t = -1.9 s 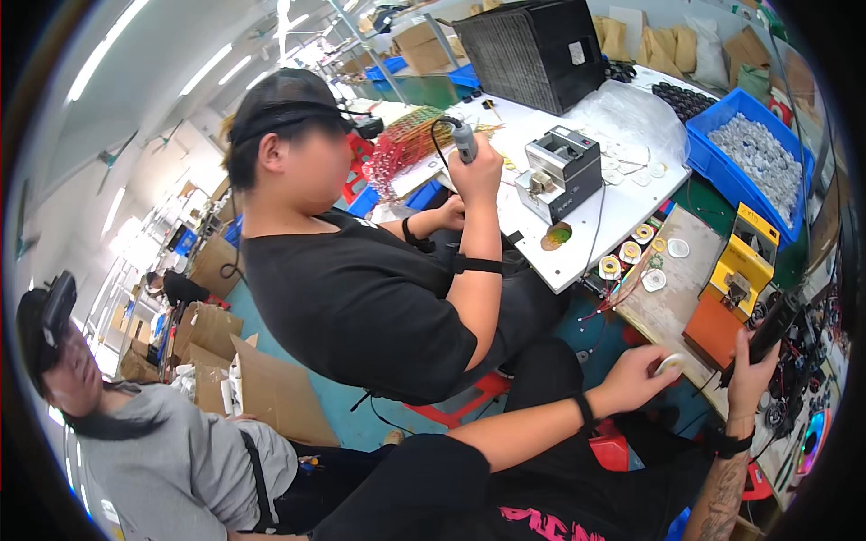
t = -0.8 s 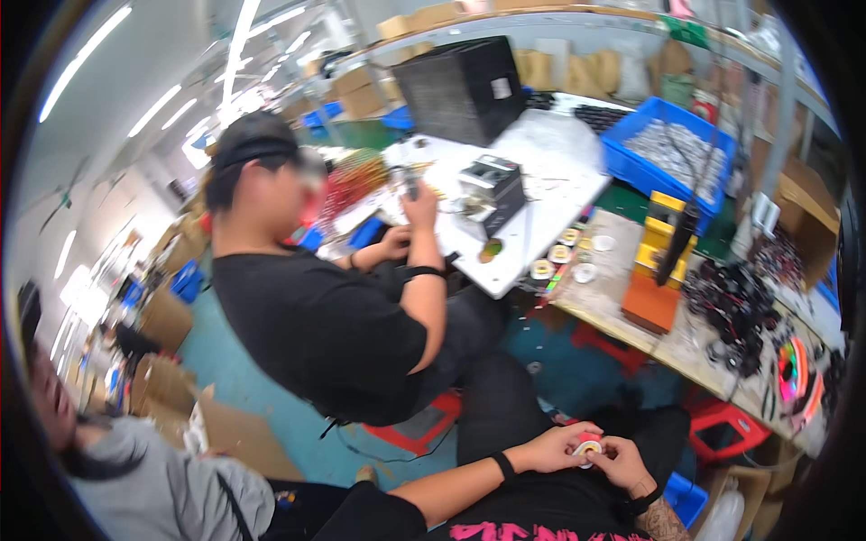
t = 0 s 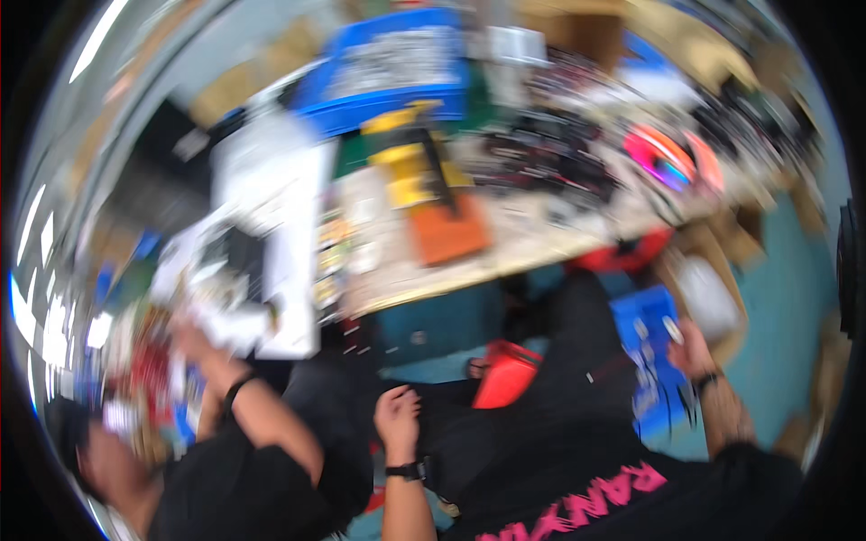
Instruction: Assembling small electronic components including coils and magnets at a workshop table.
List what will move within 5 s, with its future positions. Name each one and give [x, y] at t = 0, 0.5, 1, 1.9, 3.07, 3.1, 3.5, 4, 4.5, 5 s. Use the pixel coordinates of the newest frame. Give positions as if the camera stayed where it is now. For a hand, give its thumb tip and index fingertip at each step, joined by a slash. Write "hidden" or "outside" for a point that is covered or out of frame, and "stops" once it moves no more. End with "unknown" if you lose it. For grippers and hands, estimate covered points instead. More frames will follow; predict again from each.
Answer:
wired yellow ring in white housing: [673, 330] [693, 374] hidden hidden hidden hidden hidden hidden hidden hidden
yellow ring with wires: [340, 236] [340, 236] [340, 236] [340, 236] [340, 236] [340, 236] [340, 236] [340, 236] [322, 219] [264, 248]
left hand: [410, 394]/[406, 389] [416, 389]/[414, 387] [355, 285]/[346, 280] [343, 274]/[340, 274] [316, 280]/[312, 276] [318, 280]/[314, 276] [324, 270]/[323, 269] [340, 257]/[333, 262] [311, 239]/[308, 233] [286, 263]/[284, 254]
right hand: [679, 323]/[663, 326] [699, 373]/[691, 374] [619, 353]/[619, 352] [622, 362]/[622, 362] [621, 370]/[621, 368] [623, 371]/[621, 368] [623, 377]/[622, 373] [619, 384]/[616, 379] [618, 380]/[613, 377] [622, 376]/[620, 375]

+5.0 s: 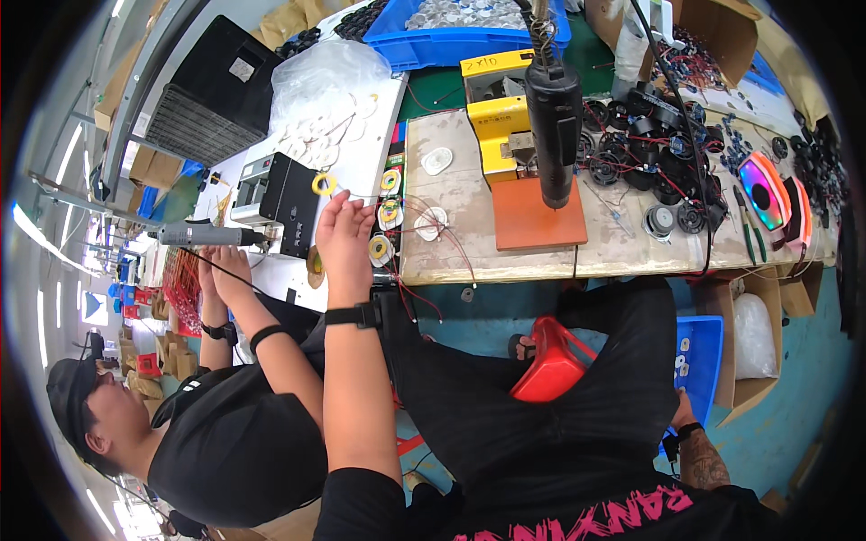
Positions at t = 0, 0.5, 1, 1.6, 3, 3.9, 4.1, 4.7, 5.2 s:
yellow ring with wires: [323, 184] [275, 231] [295, 228] [347, 231] [469, 131] hidden hidden hidden [534, 235]
left hand: [349, 204]/[348, 192] [295, 221]/[309, 217] [314, 221]/[329, 215] [370, 226]/[383, 213] [435, 256]/[429, 239] unknown
right hand: [661, 395]/[659, 392] [674, 376]/[675, 378] [634, 355]/[635, 350] [392, 234]/[385, 215] [436, 190]/[435, 194] [382, 299]/[384, 299] [435, 279]/[433, 280] [449, 256]/[449, 250] [506, 246]/[495, 239]

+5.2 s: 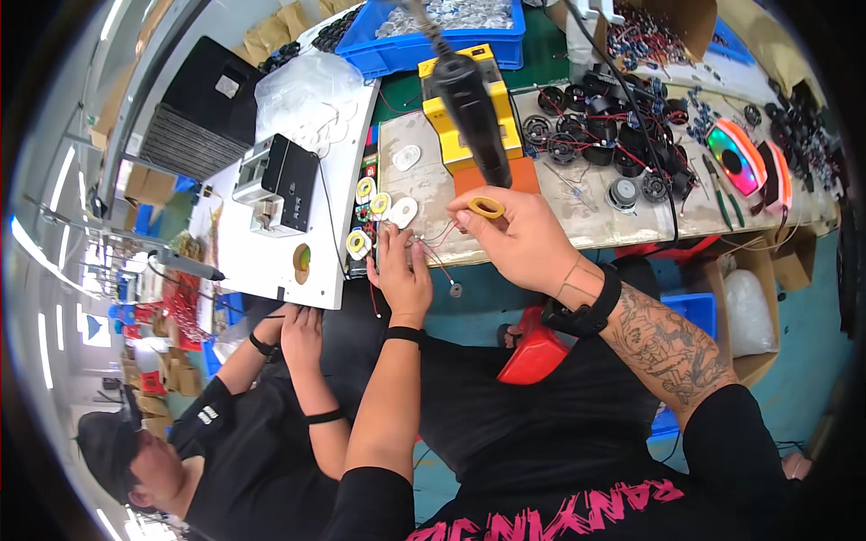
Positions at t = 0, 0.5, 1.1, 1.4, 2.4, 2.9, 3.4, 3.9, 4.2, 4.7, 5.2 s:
yellow ring with wires: [486, 207] [481, 193] [431, 237] [436, 234] [577, 312] [571, 332] [527, 277] [473, 275] [457, 280] [451, 293] [446, 301]
white plastic housing: [403, 212] [403, 212] [403, 212] [403, 212] [413, 201] [422, 219] [437, 252] [458, 282] [451, 285] [448, 302] [440, 312]
left hand: [419, 248]/[410, 234] [432, 250]/[430, 243] [421, 242]/[421, 243] [422, 243]/[422, 244] [412, 214]/[397, 204] [391, 202]/[377, 188] [420, 248]/[424, 232] [434, 281]/[445, 253] [432, 292]/[441, 260] [445, 301]/[433, 270] [437, 317]/[437, 278]
right hand: [463, 221]/[455, 217] [459, 196]/[450, 184] [435, 254]/[443, 238] [427, 246]/[439, 243] [569, 335]/[574, 310] [569, 344]/[571, 330] [547, 286]/[538, 269] [491, 283]/[488, 274] [478, 288]/[478, 281] [471, 300]/[484, 277] [469, 306]/[464, 289]

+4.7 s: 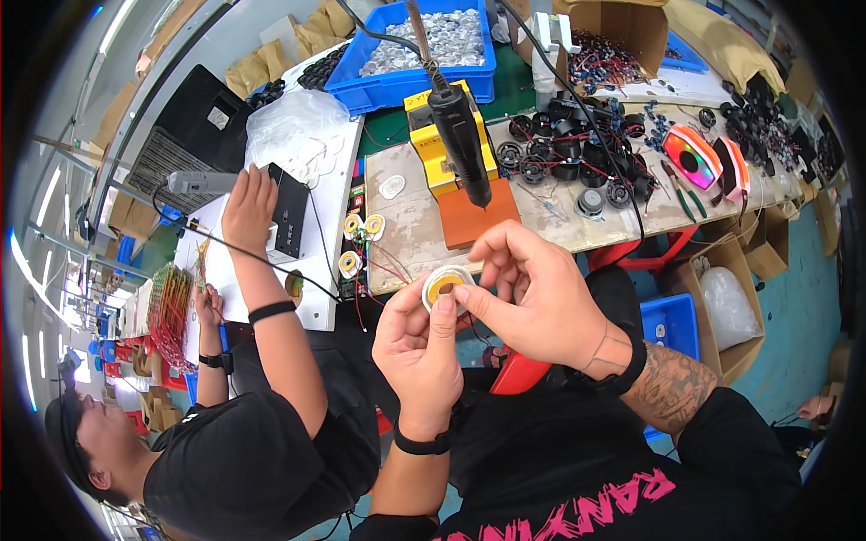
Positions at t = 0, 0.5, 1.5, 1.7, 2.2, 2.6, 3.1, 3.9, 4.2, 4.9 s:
yellow ring with wires: [447, 289] [445, 293] [447, 304] [445, 312] [453, 348] [443, 356] [486, 353] [561, 223] [567, 225] [558, 216]
white plastic housing: [448, 291] [443, 295] [448, 306] [446, 314] [452, 348] [443, 356] [490, 354] [569, 219] [575, 221] [565, 215]
red plastic stool: [643, 250] [643, 250] [643, 250] [643, 250] [643, 250] [643, 250] [643, 250] hidden hidden [649, 273]
left hand: [442, 297]/[428, 273] [436, 310]/[432, 279] [437, 318]/[428, 289] [436, 326]/[431, 302] [451, 346]/[454, 342] [437, 355]/[440, 352] [483, 345]/[485, 344] [565, 210]/[549, 200] [571, 214]/[553, 201] [561, 206]/[550, 195]
right hand: [466, 292]/[475, 273] [467, 293]/[462, 276] [457, 306]/[456, 286] [459, 316]/[455, 299] unknown

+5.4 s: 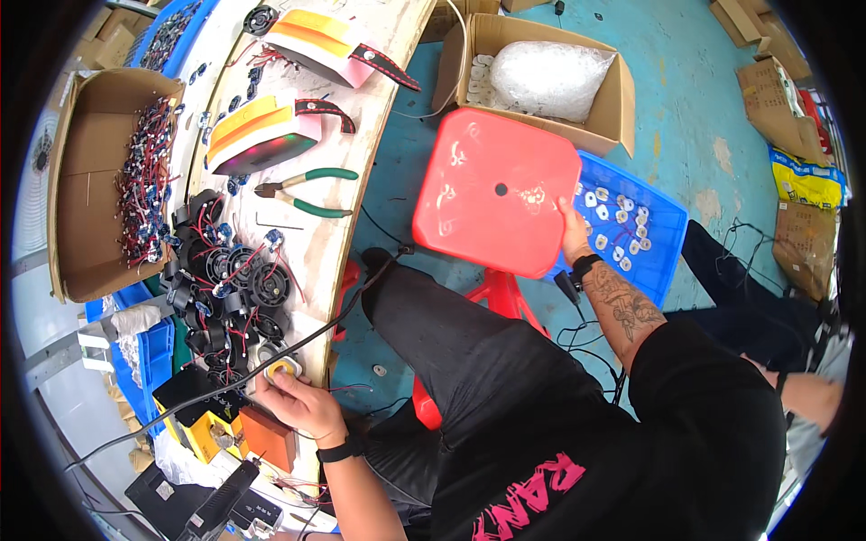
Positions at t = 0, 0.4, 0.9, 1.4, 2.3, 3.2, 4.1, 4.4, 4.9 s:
yellow ring with wires: [280, 371] [264, 394] [257, 409] [293, 420] [357, 434] [371, 419] [392, 465] [386, 457] [385, 468]
white plastic housing: [280, 369] [264, 394] [258, 407] [293, 419] [357, 434] [372, 419] [392, 465] [386, 457] [385, 468]
blue plastic bin: [616, 230] [616, 230] [616, 230] [624, 233] [702, 192] [536, 268] [526, 197] stops
wired yellow ring in white housing: hidden hidden hidden hidden hidden hidden [476, 192] [472, 198] [389, 298]
left hand: [274, 375]/[264, 365] [257, 398]/[248, 387] [260, 406]/[256, 397] [285, 399]/[269, 395] [350, 440]/[352, 429] [363, 427]/[363, 417] [386, 472]/[388, 464] [381, 466]/[385, 454] [396, 467]/[388, 464]
right hand: [558, 200]/[548, 205] [570, 204]/[557, 211] [546, 251]/[559, 255] [601, 256]/[605, 257] [771, 243]/[758, 240] [527, 365]/[538, 344] [490, 195]/[486, 170] [517, 191]/[502, 166] outside

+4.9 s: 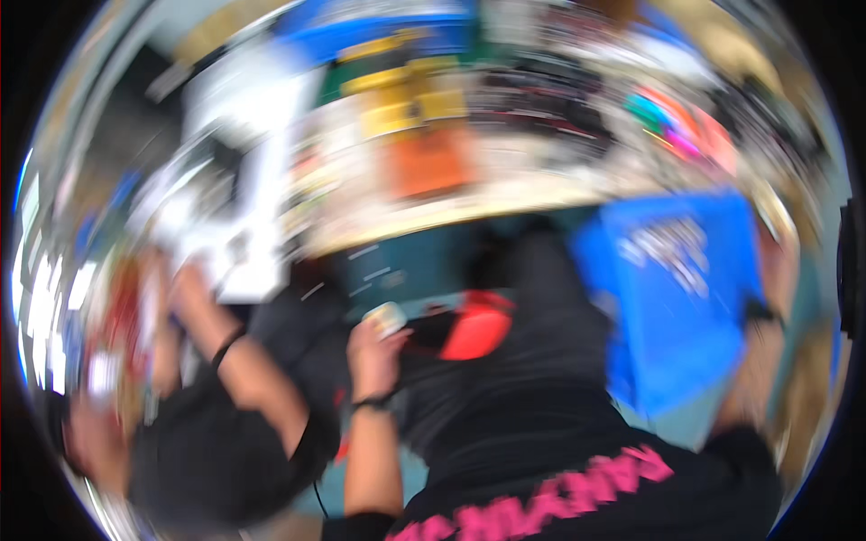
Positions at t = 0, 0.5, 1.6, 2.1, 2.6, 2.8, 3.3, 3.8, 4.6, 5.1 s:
wired yellow ring in white housing: [774, 211] [767, 237] [595, 285] stops
wired yellow ring in white housing: [704, 244] [745, 232] [630, 313] [665, 273] [595, 301] [592, 279] [591, 271] stops
wired yellow ring in white housing: [640, 248] [640, 248] [640, 248] [640, 248] [640, 248] [640, 248] [637, 255] [643, 301] [607, 305] [609, 288]
left hand: [396, 330]/[391, 321] [366, 313]/[374, 312] [384, 312]/[387, 315] [390, 308]/[393, 310] [393, 310]/[394, 315] [396, 308]/[397, 314] [390, 315]/[392, 319] [396, 309]/[397, 315] [391, 313]/[394, 318] [391, 315]/[393, 319]
right hand: [780, 221]/[764, 199] [750, 240]/[748, 231] [620, 327]/[623, 336] [663, 293]/[670, 291] [593, 316]/[604, 306] [592, 297]/[599, 291] [620, 264]/[638, 258] [639, 297]/[649, 299] [603, 307]/[610, 305] [634, 249]/[637, 234]

